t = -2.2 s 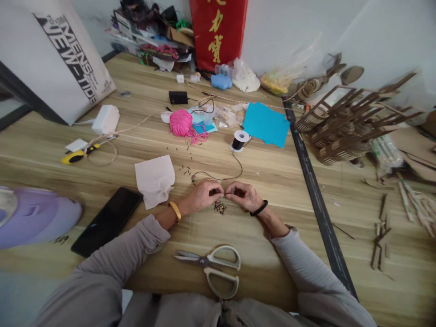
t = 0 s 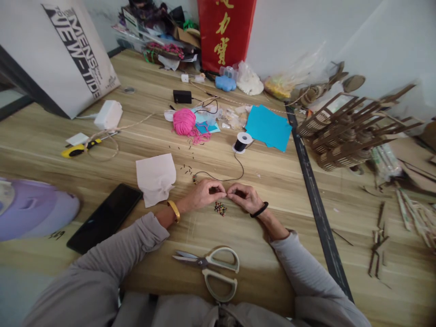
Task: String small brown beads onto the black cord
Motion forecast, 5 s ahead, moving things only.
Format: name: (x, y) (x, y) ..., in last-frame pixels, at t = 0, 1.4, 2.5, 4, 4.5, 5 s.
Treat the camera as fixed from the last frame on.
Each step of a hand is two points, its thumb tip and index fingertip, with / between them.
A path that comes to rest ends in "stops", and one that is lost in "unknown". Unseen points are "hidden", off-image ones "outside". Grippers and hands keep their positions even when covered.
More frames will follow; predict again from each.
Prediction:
left hand: (225, 195)/(224, 196) (223, 190)/(224, 191) (222, 186)/(221, 187) (222, 188)/(221, 188) stops
right hand: (227, 195)/(228, 197) (227, 202)/(227, 198) (214, 207)/(214, 206) (234, 191)/(234, 189) (234, 196)/(233, 199) (230, 191)/(230, 190)

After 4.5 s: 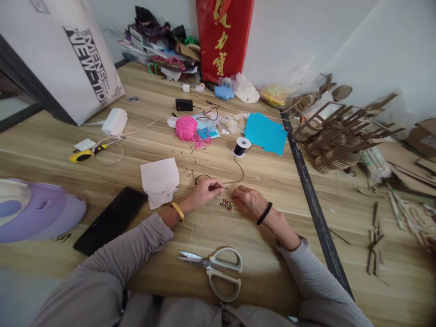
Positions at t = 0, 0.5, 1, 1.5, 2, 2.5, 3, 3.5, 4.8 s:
right hand: (236, 198)/(234, 201) (232, 193)/(231, 191) (230, 193)/(229, 193) stops

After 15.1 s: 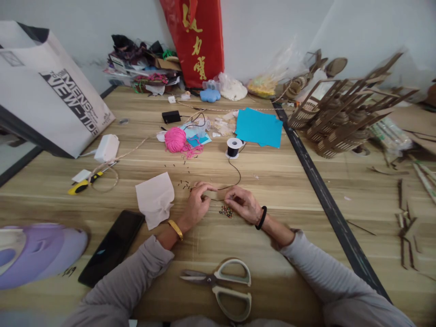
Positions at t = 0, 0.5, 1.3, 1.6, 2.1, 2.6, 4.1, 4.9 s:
left hand: (205, 199)/(217, 192) (224, 203)/(223, 200) (222, 202)/(222, 203) (221, 200)/(221, 202) (207, 186)/(206, 187) (219, 197)/(218, 199) (220, 199)/(220, 202) (222, 204)/(223, 206)
right hand: (225, 200)/(226, 203) (225, 201)/(226, 203) (224, 201)/(224, 203) (225, 201)/(224, 202) (226, 200)/(227, 203) (222, 210)/(220, 209) (225, 202)/(225, 203) (227, 199)/(227, 197)

